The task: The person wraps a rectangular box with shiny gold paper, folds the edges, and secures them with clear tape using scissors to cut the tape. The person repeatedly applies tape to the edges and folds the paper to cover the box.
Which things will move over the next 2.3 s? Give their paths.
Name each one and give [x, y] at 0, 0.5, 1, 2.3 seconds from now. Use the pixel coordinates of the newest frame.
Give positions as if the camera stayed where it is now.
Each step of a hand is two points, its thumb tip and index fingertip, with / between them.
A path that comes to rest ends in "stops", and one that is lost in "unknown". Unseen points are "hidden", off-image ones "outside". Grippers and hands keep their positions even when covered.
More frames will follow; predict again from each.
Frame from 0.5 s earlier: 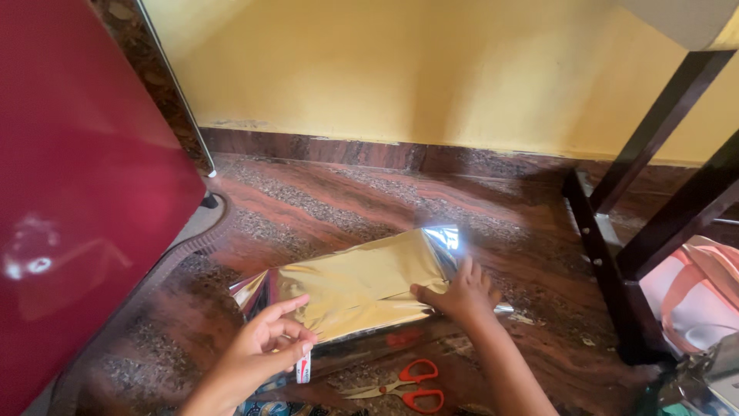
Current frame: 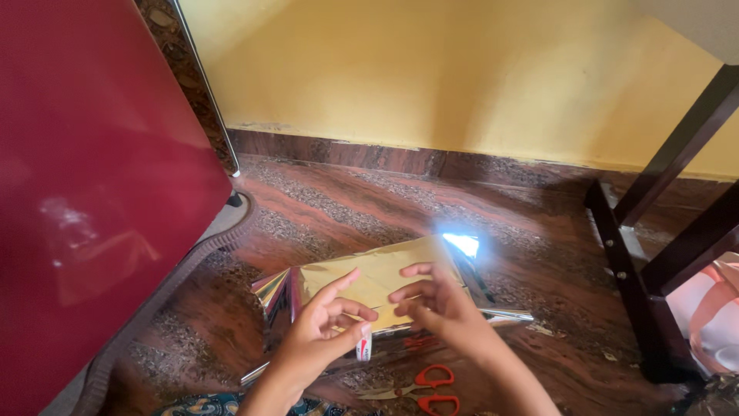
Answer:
left hand: [366, 329]/[357, 271] [377, 347]/[364, 270] [374, 347]/[377, 289] [374, 337]/[390, 332]
right hand: [406, 308]/[405, 273] [387, 327]/[386, 282] [379, 338]/[387, 292] [407, 303]/[416, 285]

